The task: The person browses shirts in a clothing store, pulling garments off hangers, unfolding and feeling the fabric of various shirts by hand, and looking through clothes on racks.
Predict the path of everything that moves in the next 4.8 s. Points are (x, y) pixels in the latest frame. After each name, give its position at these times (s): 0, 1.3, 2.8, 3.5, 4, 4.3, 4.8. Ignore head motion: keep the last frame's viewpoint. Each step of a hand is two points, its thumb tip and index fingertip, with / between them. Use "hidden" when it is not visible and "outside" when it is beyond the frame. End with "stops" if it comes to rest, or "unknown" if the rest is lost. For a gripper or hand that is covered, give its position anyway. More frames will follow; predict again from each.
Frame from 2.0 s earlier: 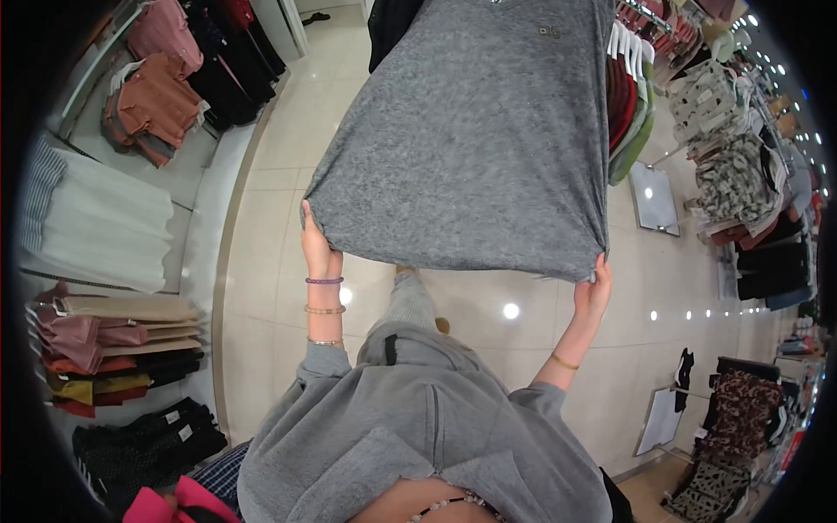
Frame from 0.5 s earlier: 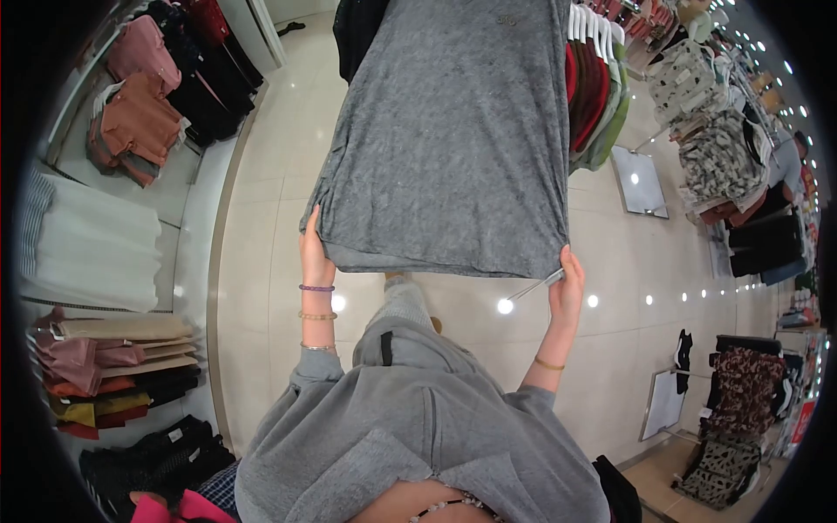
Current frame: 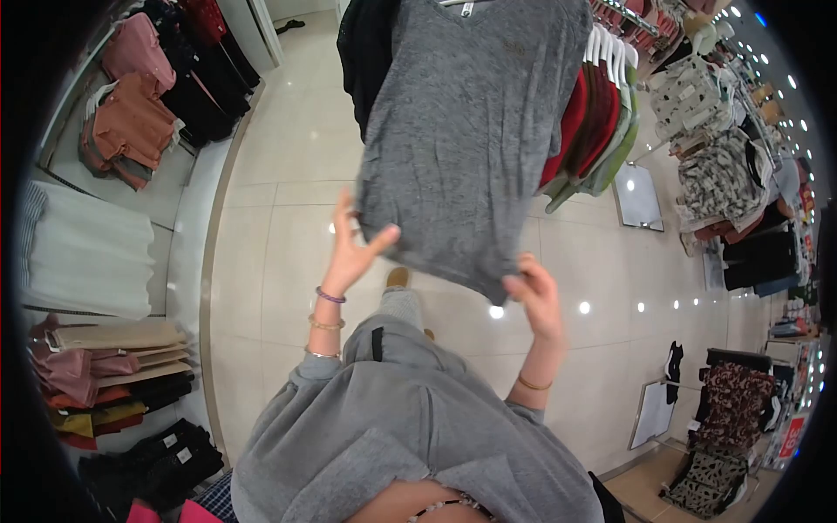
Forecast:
gray T-shirt: (464, 137) (372, 2) stops
gray T-shirt: hidden (438, 36) (344, 48) (388, 57) (398, 71) (397, 86) (391, 82)
gray T-shirt: hidden (470, 28) (445, 55) (477, 70) (469, 55) stops
left hand: (386, 230)/(347, 193) (408, 108)/(420, 96) (262, 105)/(278, 92) (331, 119)/(333, 116) (392, 136)/(394, 122) (353, 146)/(357, 130) (343, 121)/(356, 114)
right hand: (506, 282)/(509, 275) (432, 40)/(448, 38) (444, 77)/(468, 68) (513, 100)/(505, 91) (381, 101)/(383, 101) (412, 113)/(416, 106) (386, 141)/(388, 139)

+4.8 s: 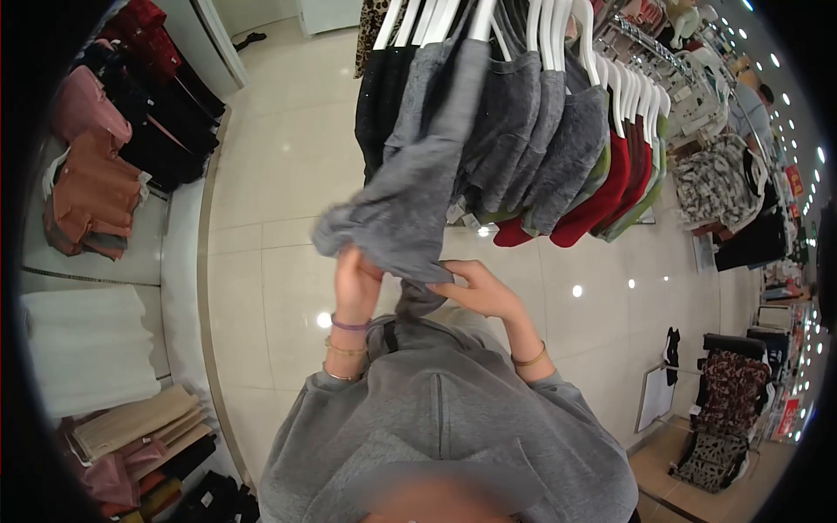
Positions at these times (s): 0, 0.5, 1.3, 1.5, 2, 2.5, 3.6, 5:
gray T-shirt: (416, 190) (400, 159) (416, 163) (430, 159) (498, 146) (437, 166) hidden hidden
leopard-print shirt: (371, 29) (371, 29) (371, 29) (371, 29) (371, 29) (371, 29) (371, 29) outside
black T-shirt with gold logo: (371, 111) (371, 111) (371, 111) (371, 111) (371, 111) (371, 111) (428, 72) (375, 22)
left hand: (361, 247)/(373, 229) (367, 253)/(378, 246) (465, 274)/(450, 253) (493, 278)/(480, 257) (439, 247)/(434, 262) (339, 255)/(337, 257) (310, 77)/(311, 77) (302, 3)/(312, 16)
right hand: (431, 295)/(427, 280) (413, 316)/(401, 307) (509, 260)/(491, 225) (506, 277)/(490, 209) (493, 176)/(475, 178) (371, 252)/(365, 241) (369, 120)/(368, 121) (330, 22)/(333, 25)

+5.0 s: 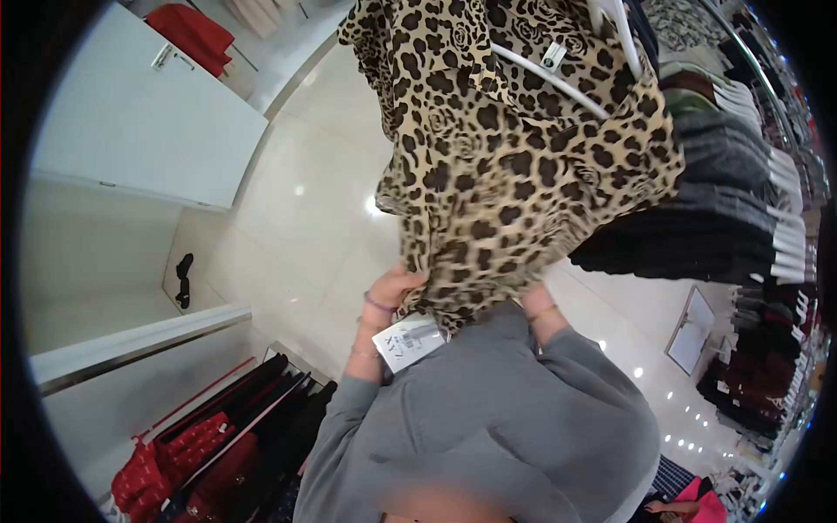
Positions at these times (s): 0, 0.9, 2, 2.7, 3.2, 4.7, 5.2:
leopard-print shirt: (510, 157) (459, 134) (391, 146) (379, 133) (359, 122) (358, 111) (356, 121)
left hand: (406, 262)/(425, 252) (294, 136)/(310, 135) (316, 198)/(335, 208) (277, 153)/(289, 144) (322, 170)/(344, 178) (313, 198)/(322, 186) (308, 199)/(316, 189)
right hand: (486, 239)/(476, 232) (542, 275)/(538, 267) (331, 253)/(356, 237) (378, 226)/(373, 220) (237, 193)/(235, 203) (328, 192)/(325, 194) (329, 203)/(333, 202)

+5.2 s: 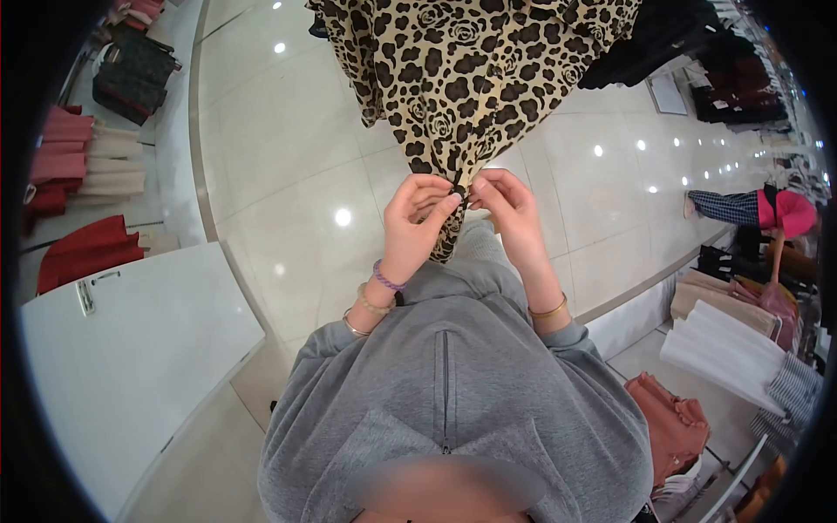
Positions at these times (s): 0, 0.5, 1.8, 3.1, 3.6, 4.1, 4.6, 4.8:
leopard-print shirt: (471, 78) (477, 91) (479, 100) (458, 91) (458, 88) (450, 76) (455, 72) (462, 65)
left hand: (455, 198)/(448, 184) (457, 207)/(456, 196) (457, 205)/(456, 203) (442, 194)/(444, 191) (460, 207)/(456, 204) (466, 206)/(469, 197) (471, 201)/(460, 187) (473, 216)/(450, 178)
right hand: (481, 181)/(473, 181) (474, 208)/(470, 206) (481, 201)/(483, 199) (464, 199)/(458, 196) (465, 191)/(464, 201) (486, 178)/(482, 190) (484, 181)/(473, 189) (486, 182)/(472, 170)

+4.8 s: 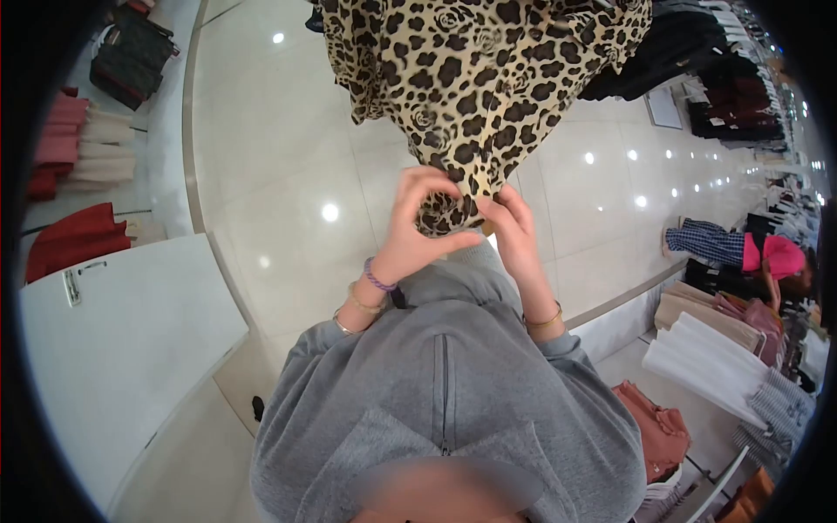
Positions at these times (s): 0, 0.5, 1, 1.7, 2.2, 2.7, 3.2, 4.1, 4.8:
leopard-print shirt: (477, 85) (475, 67) (490, 29) (608, 25) (621, 36) (621, 36) (621, 36) hidden hidden
black T-shirt with gold logo: (667, 55) (667, 55) (667, 55) (667, 55) (646, 41) (697, 51) (716, 55) (718, 19) (718, 19)
left hand: (470, 232)/(449, 192) (414, 160)/(430, 151) (514, 138)/(501, 130) (635, 109)/(612, 74) (605, 46)/(595, 41) (653, 77)/(639, 61) (695, 74)/(691, 64) (711, 10)/(715, 4) outside
right hand: (485, 199)/(472, 184) (501, 178)/(502, 161) (541, 174)/(516, 172) (669, 161)/(659, 155) (706, 114)/(702, 108) (701, 53)/(694, 46) (699, 71)/(692, 65) (681, 24)/(678, 24) outside

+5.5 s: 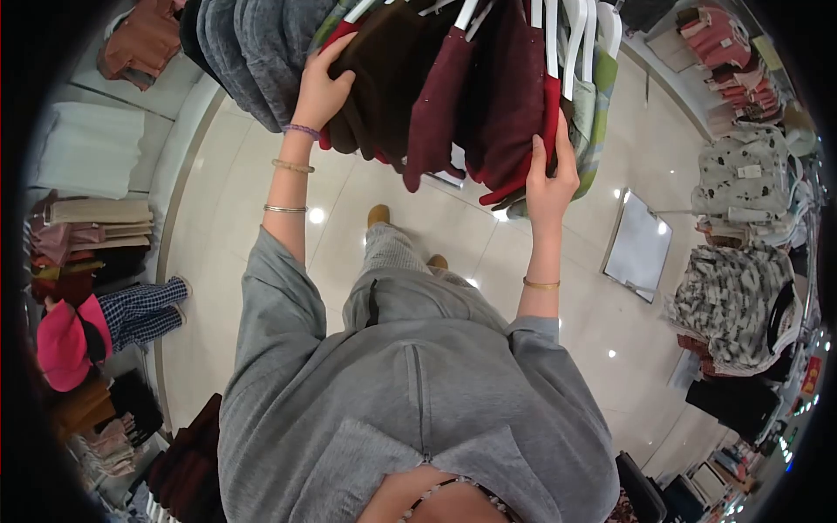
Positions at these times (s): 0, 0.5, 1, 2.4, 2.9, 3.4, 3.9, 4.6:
red T-shirt: (332, 72) (340, 79) (368, 102) (315, 66) (385, 114) stops
red T-shirt: (539, 141) (560, 152) (556, 142) (539, 137) (530, 127) (507, 152) stops
maroon T-shirt: (504, 105) (504, 105) (486, 99) (422, 78) (477, 97) (463, 98) (487, 96) (487, 96)
green patterned T-shirt: (596, 124) (596, 124) (596, 124) (596, 124) (596, 124) (596, 124) (562, 152) (589, 169)
left hand: (349, 72)/(355, 35) (352, 74)/(357, 39) (495, 95)/(477, 54) (384, 67)/(367, 52) (470, 110)/(456, 94) (471, 109)/(460, 94) (481, 221)/(479, 186) (483, 313)/(549, 213)
right hand: (543, 139)/(560, 112) (566, 152)/(585, 127) (566, 154)/(586, 128) (554, 193)/(554, 190) (541, 189)/(540, 188) (586, 196)/(582, 177) (607, 66)/(609, 56) (547, 209)/(579, 168)

